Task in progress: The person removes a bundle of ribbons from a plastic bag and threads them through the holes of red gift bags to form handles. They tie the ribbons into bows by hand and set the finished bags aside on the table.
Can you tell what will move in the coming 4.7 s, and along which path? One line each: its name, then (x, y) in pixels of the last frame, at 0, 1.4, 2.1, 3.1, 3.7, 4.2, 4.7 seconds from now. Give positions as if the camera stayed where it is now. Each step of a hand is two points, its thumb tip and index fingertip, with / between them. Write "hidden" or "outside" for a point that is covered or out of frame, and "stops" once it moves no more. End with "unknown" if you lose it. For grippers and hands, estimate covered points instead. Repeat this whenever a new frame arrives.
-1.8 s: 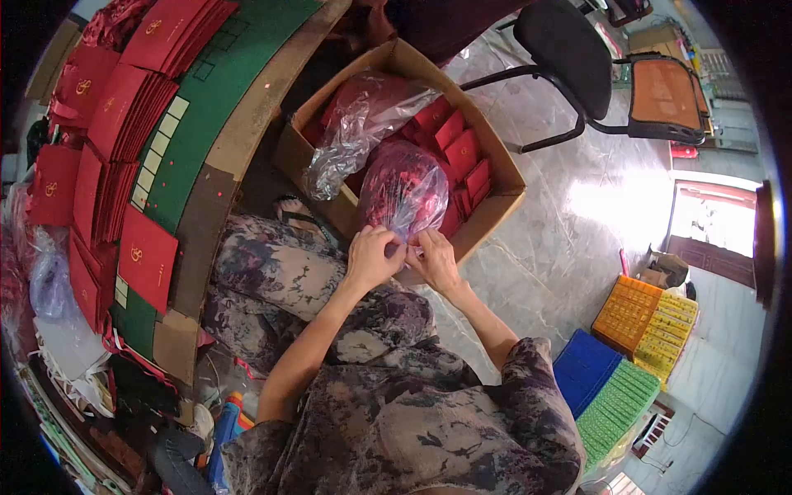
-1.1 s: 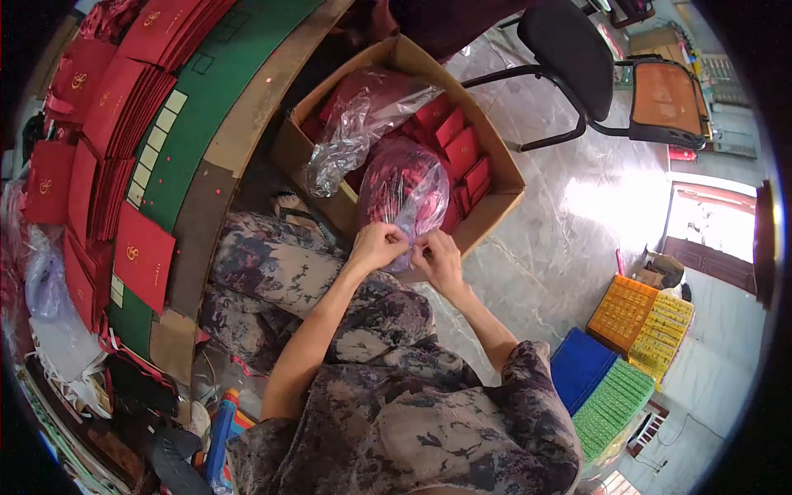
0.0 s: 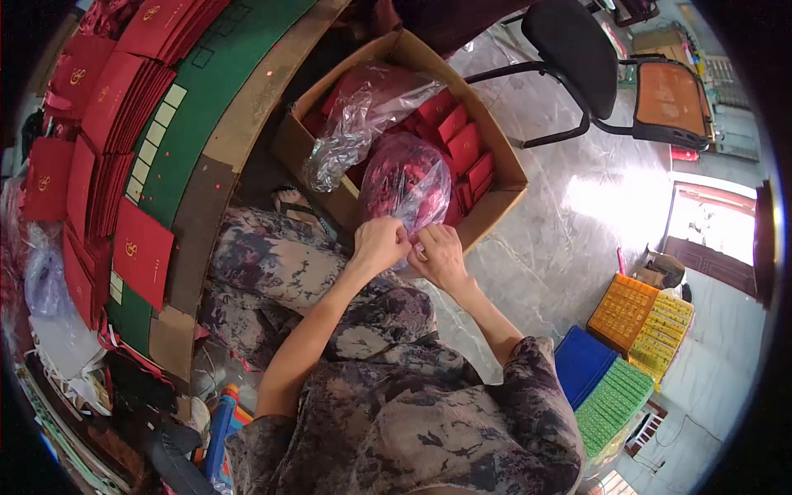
translucent purple plastic bag of red ribbons: (406, 187) (401, 186) (403, 188) (413, 206) (415, 202) (404, 214) (402, 221)
left hand: (407, 244)/(399, 238) (404, 247)/(400, 243) (391, 254)/(382, 238) (362, 226)/(369, 191) (364, 211)/(370, 177) (388, 271)/(380, 271) (385, 259)/(384, 245)
right hand: (413, 249)/(419, 240) (416, 260)/(418, 252) (420, 250)/(419, 238) (449, 211)/(451, 185) (441, 248)/(441, 222) (424, 280)/(416, 273) (411, 248)/(415, 239)

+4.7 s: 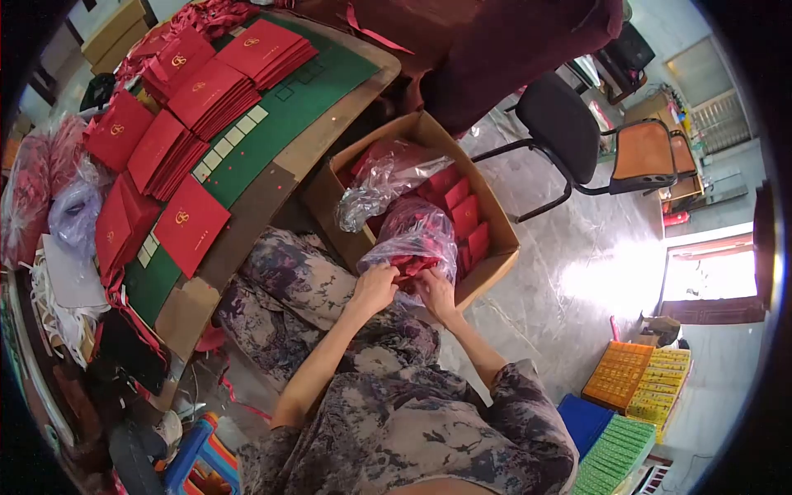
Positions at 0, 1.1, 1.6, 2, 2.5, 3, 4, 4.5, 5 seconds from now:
red ribbon: (408, 272) (386, 248) (400, 204) (361, 215) (373, 176) (349, 175) (126, 318) stops
left hand: (394, 287)/(395, 275) (377, 250)/(375, 254) (363, 205)/(363, 215) (337, 183)/(339, 193) (297, 141)/(303, 147) (352, 191)/(345, 167) (112, 305)/(101, 304) (111, 308)/(105, 301) (288, 278)/(288, 270)
right hand: (417, 283)/(421, 275) (398, 249)/(391, 233) (430, 197)/(429, 192) (385, 241)/(388, 231) (412, 196)/(412, 201) (347, 158)/(343, 162) (255, 287)/(257, 286) (325, 285)/(327, 285) (431, 253)/(427, 245)

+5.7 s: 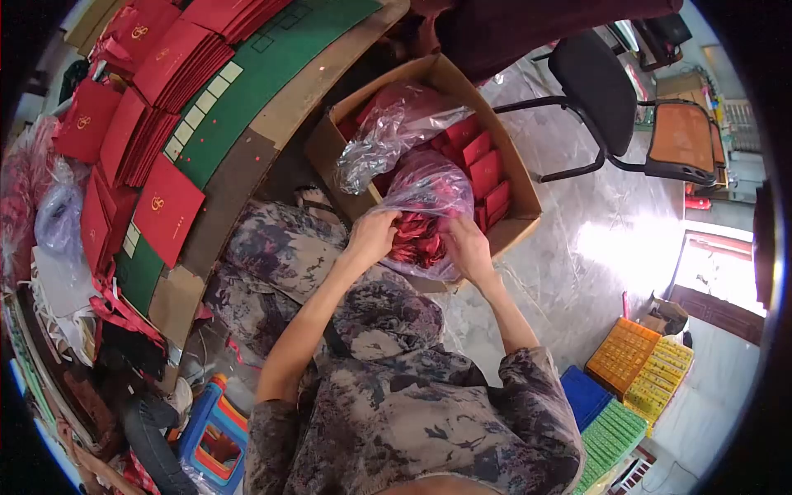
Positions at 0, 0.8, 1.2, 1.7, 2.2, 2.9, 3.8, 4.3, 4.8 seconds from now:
translucent purple plastic bag of red ribbons: (424, 208) (419, 249) (427, 219) (425, 217) (425, 212) (448, 195) outside hidden outside
red ribbon: hidden (369, 168) (394, 194) (254, 59) (213, 76) (232, 81) stops
left hand: (394, 229)/(398, 215) (353, 174)/(370, 171) (382, 195)/(406, 192) (205, 37)/(222, 19) (275, 67)/(269, 21) (407, 160)/(409, 151) unknown
right hand: (445, 236)/(444, 228) (399, 169)/(392, 165) (426, 256)/(437, 226) (434, 245)/(444, 226) (461, 240)/(473, 230) (510, 184)/(511, 178) unknown

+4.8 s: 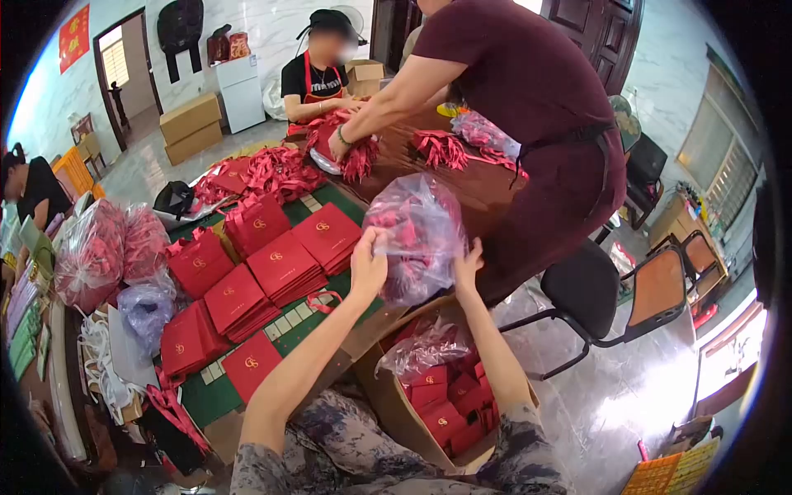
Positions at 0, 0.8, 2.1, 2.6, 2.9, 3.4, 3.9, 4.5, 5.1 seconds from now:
translucent purple plastic bag of red ribbons: (416, 235) (413, 239) (417, 224) (397, 205) (391, 205) (399, 205) (382, 195) (386, 200) (382, 204)
left hand: (384, 235)/(388, 239) (416, 291)/(413, 278) (430, 225)/(422, 190) (407, 208)/(397, 175) (394, 206)/(386, 174) (436, 246)/(414, 211) (369, 211)/(366, 215) (398, 237)/(403, 203) (383, 251)/(394, 226)
right hand: (452, 241)/(477, 238) (445, 255)/(435, 249) (446, 262)/(458, 251) (422, 223)/(428, 215) (426, 231)/(427, 227) (458, 241)/(466, 227) (427, 194)/(427, 193) (444, 229)/(447, 221) (443, 235)/(440, 221)

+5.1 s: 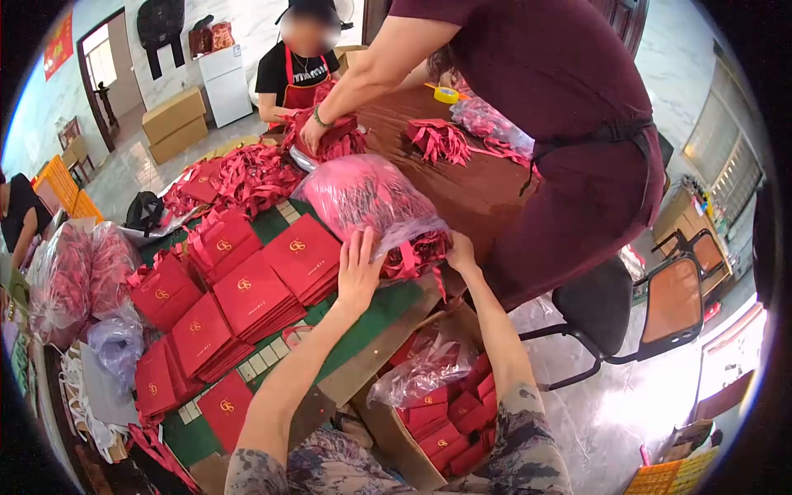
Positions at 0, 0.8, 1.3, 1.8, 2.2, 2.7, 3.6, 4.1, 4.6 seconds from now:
left hand: (372, 272)/(384, 243) (361, 263)/(365, 251) (375, 257)/(374, 243) (366, 221)/(356, 216) (339, 223)/(332, 221) (349, 409)/(350, 401) outside outside outside
right hand: (443, 246)/(440, 229) (444, 214)/(434, 211) (450, 220)/(452, 209) (409, 169)/(411, 170) (443, 192)/(444, 183) (410, 309)/(415, 307) (403, 472)/(405, 467) (435, 475)/(438, 473) (465, 466)/(468, 464)

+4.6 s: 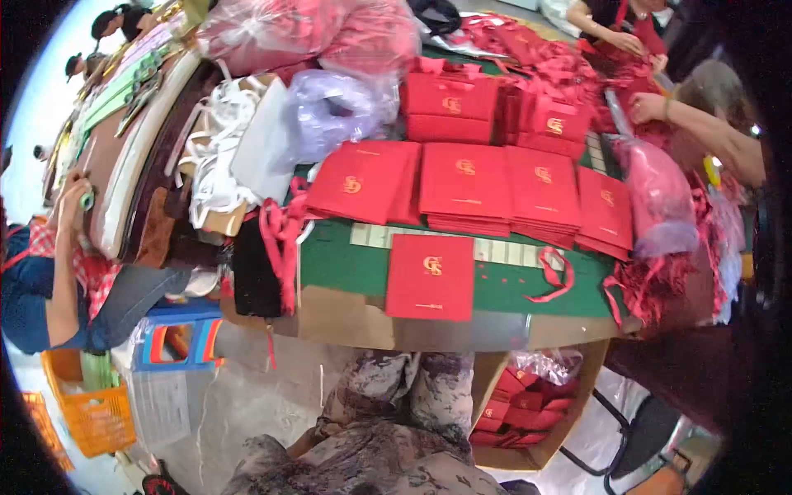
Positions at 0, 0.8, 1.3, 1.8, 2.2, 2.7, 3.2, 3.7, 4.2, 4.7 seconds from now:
red ribbon: (556, 272) (556, 272) (556, 272) (556, 272) (556, 272) (538, 299) (535, 329) (541, 334) (536, 344) (532, 349)
red gift bag with gold logo: (431, 277) (431, 277) (431, 277) (431, 277) (436, 278) (438, 281) (431, 306) (437, 323) (440, 340) (447, 342)
left hand: (317, 402)/(319, 399) (335, 382)/(337, 383) (323, 392)/(327, 394) (377, 372)/(380, 360) (447, 327)/(433, 286) (437, 333)/(430, 300) (425, 296)/(419, 267) (448, 307)/(445, 283) (446, 324)/(447, 307) (448, 335)/(449, 326)
right hand: (494, 451)/(494, 450) (479, 465)/(477, 468) (460, 455)/(463, 456) (526, 363)/(532, 354) (526, 309)/(532, 303) (473, 307)/(478, 303) (449, 327)/(456, 318) (472, 322)/(476, 317) (465, 341)/(471, 341) (460, 344)/(470, 345)

